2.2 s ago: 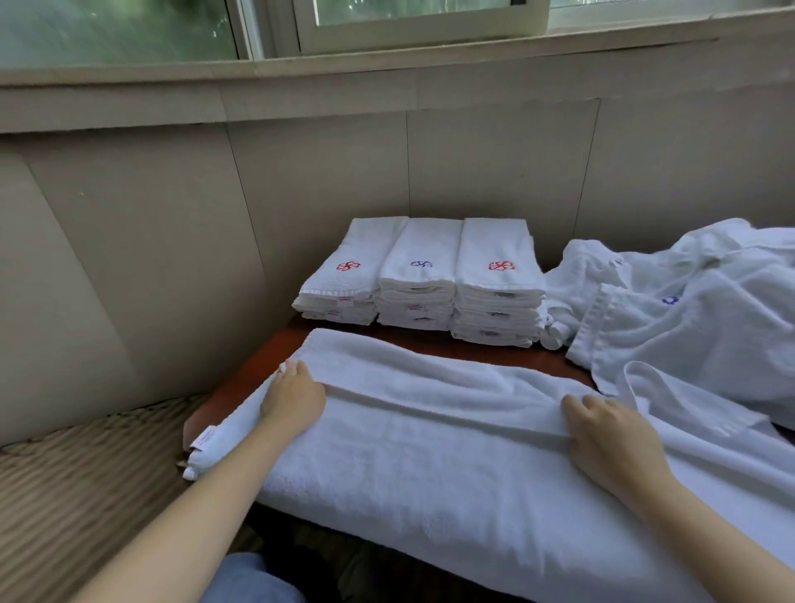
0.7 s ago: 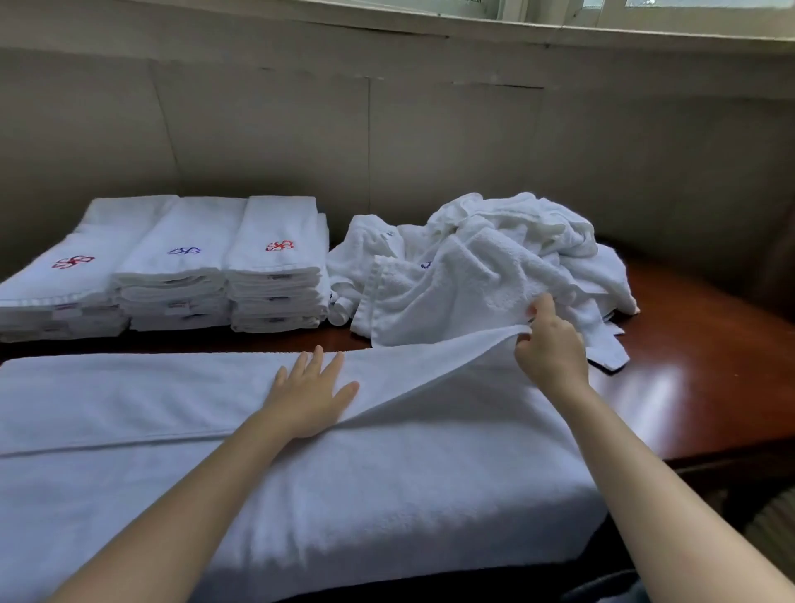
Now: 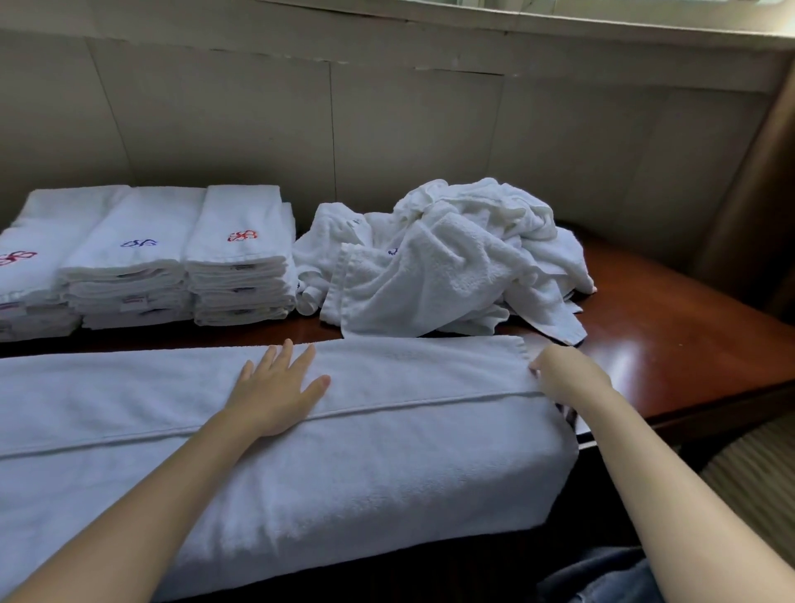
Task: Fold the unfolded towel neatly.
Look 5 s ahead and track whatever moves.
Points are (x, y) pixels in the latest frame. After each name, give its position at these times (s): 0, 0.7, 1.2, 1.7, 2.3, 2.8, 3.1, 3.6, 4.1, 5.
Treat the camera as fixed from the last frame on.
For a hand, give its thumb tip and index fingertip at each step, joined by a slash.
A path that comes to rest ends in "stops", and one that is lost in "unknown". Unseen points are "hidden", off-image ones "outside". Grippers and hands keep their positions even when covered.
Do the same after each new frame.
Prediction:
white towel with red flower logo: (261, 448) (263, 447) (270, 436) (259, 456) (289, 445) (247, 443) (240, 442) (234, 445) (213, 419) (229, 395)
left hand: (326, 376)/(312, 343) (365, 413)/(369, 377) (347, 403)/(337, 410) (341, 384)/(318, 344) (22, 401)/outside outside outside outside outside outside
right hand: (550, 374)/(543, 384) (429, 398)/(429, 356) (501, 439)/(478, 419) (367, 361)/(374, 338) (300, 367)/(304, 338) (163, 376)/(181, 345) (177, 365)/(193, 361) outside/(40, 558) (136, 387)/(113, 396) (163, 359)/(198, 365)

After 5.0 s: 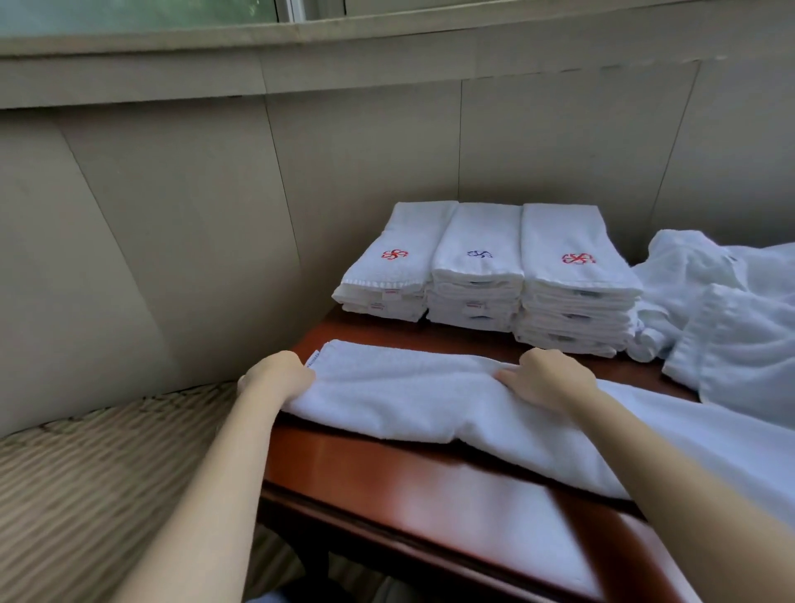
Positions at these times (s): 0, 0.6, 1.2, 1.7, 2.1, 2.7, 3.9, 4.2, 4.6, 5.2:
white towel with red flower logo: (559, 429) (581, 445) (622, 460) (620, 464) (611, 460) (592, 446) (704, 508) (785, 531) outside outside
left hand: (298, 373)/(295, 387) (540, 395)/(508, 378) (552, 412)/(555, 365) (644, 431)/(621, 393) (719, 473)/(674, 409) (695, 448)/(658, 399) (557, 337)/(554, 310) (718, 494)/(730, 499) (671, 385)/(679, 375) (690, 465)/(664, 402)
right hand: (496, 368)/(525, 384) (682, 475)/(670, 423) outside outside outside outside (731, 328)/(653, 348) (757, 434)/(743, 434) outside outside

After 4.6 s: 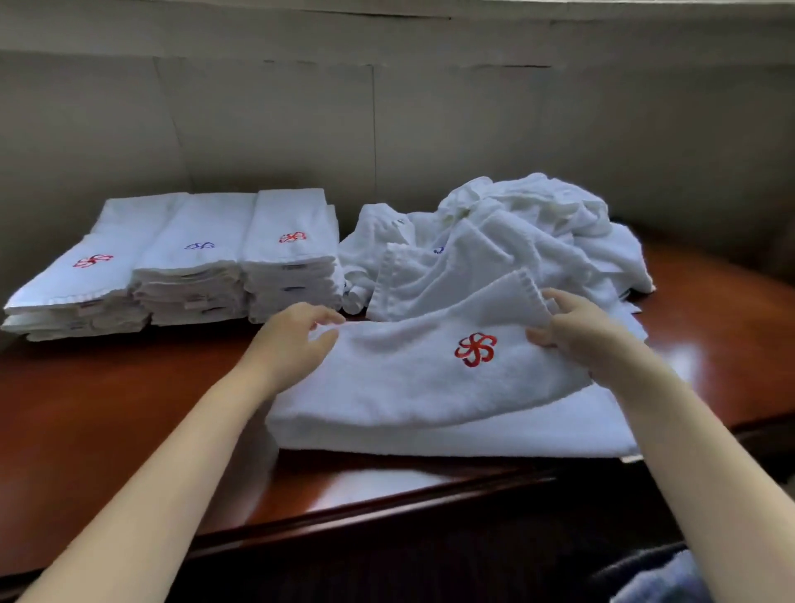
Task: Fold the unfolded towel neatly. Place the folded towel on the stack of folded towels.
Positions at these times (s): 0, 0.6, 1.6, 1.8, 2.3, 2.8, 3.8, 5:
white towel with red flower logo: (441, 385) (454, 397) (414, 381) (421, 384) (421, 412) (356, 448) (249, 367) (120, 240)
left hand: (334, 327)/(344, 318) (367, 382)/(356, 341) (294, 337)/(243, 315) (305, 348)/(249, 353) (361, 391)/(350, 335) (284, 385)/(287, 363) (179, 304)/(172, 234) (64, 238)/(46, 229)
right hand: (530, 336)/(513, 311) (567, 346)/(567, 351) (504, 365)/(500, 350) (501, 361)/(509, 357) (469, 362)/(487, 378) (363, 367)/(362, 344) (297, 307)/(274, 239) (164, 185)/(154, 168)

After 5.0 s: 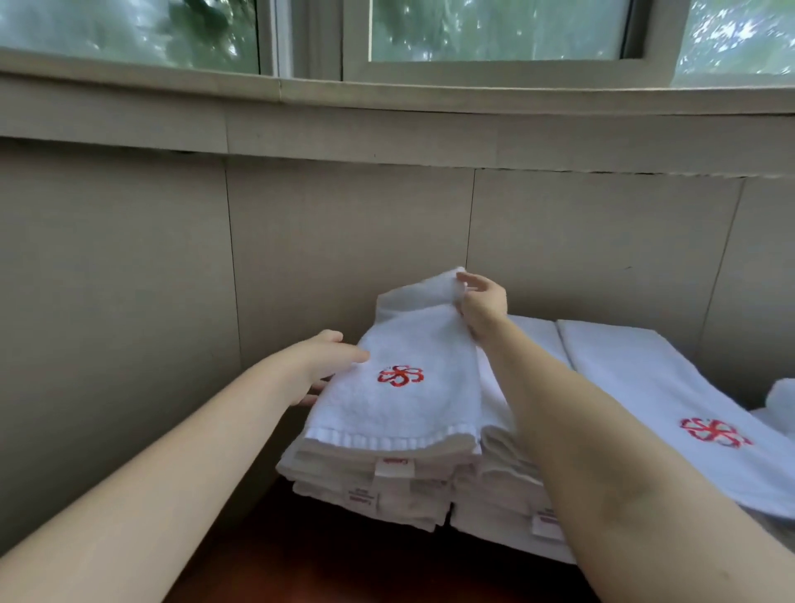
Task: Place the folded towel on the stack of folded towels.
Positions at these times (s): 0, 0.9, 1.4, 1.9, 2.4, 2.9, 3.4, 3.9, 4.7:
white towel with red flower logo: (407, 361) (400, 358) (394, 363) (385, 365) (370, 370) (376, 367) (373, 361) (380, 365) (369, 344)
left hand: (369, 354)/(345, 335) (374, 368)/(355, 377) (352, 388)/(309, 371) (445, 411)/(450, 398) (392, 337)/(364, 330) (402, 338)/(389, 323) (461, 383)/(453, 359) (478, 419)/(460, 452) outside
right hand: (467, 301)/(458, 280) (455, 331)/(456, 322) (438, 384)/(458, 374) (517, 450)/(488, 451) (491, 324)/(484, 322) (468, 332)/(458, 332) (434, 336)/(449, 324) (532, 442)/(496, 424) unknown

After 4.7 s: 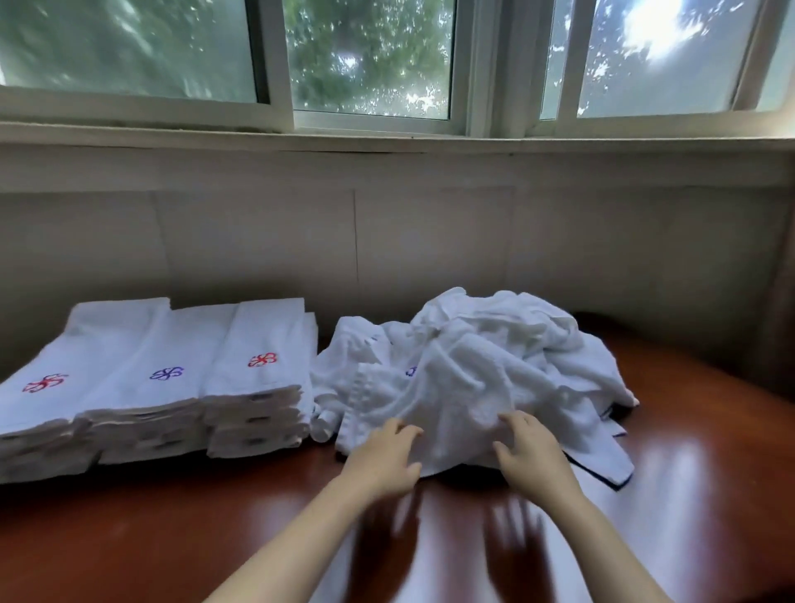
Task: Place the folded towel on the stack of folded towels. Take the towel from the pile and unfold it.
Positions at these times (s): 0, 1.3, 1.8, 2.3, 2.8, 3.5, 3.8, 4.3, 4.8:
white towel with red flower logo: hidden hidden (454, 317) (427, 325) (382, 411) (329, 480) (276, 463) (245, 513) (200, 579)
white towel with purple flower logo: (445, 404) (439, 412) (438, 433) (428, 435) (474, 415) (430, 434) stops
left hand: (418, 462)/(420, 427) (410, 455)/(415, 462) (450, 325)/(447, 301) (417, 323)/(423, 329) (354, 458)/(349, 465) (269, 599)/(316, 521) (188, 464)/(222, 470) outside (12, 572)/(36, 533)
right hand: (495, 441)/(499, 410) (476, 440)/(473, 429) (454, 379)/(452, 345) (459, 384)/(460, 353) (396, 412)/(396, 380) (266, 544)/(273, 536) (337, 510)/(315, 449) (282, 526)/(300, 538) (238, 602)/(244, 560)

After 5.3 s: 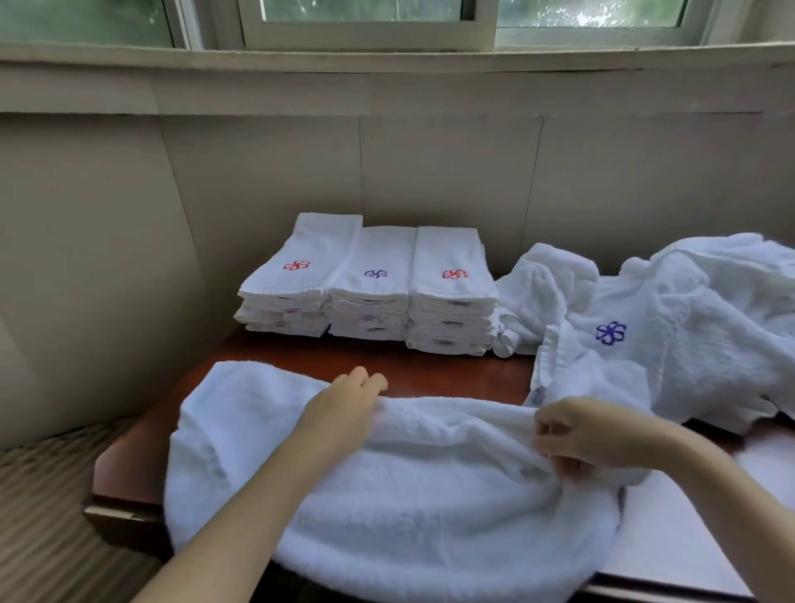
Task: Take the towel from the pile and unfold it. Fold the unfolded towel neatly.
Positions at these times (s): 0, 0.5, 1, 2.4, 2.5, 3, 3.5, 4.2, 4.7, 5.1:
white towel with red flower logo: (410, 479) (394, 437) (399, 453) (413, 390) (438, 328) (439, 442) (458, 477) (453, 490) (446, 459) (491, 403)
left hand: (357, 403)/(381, 381) (353, 337)/(354, 329) (510, 426)/(506, 405) (266, 307)/(270, 299) (261, 247)/(269, 234) (296, 440)/(293, 445) (359, 406)/(348, 421) (298, 388)/(316, 370) (237, 348)/(241, 362) (193, 299)/(205, 284)
right hand: (532, 444)/(552, 456) (595, 391)/(616, 420) (752, 371)/(748, 362) (641, 315)/(628, 305) (679, 235)/(664, 222) (706, 515)/(677, 506) (721, 479)/(734, 527) (518, 397)/(502, 382) (555, 325)/(574, 328) (612, 297)/(595, 290)

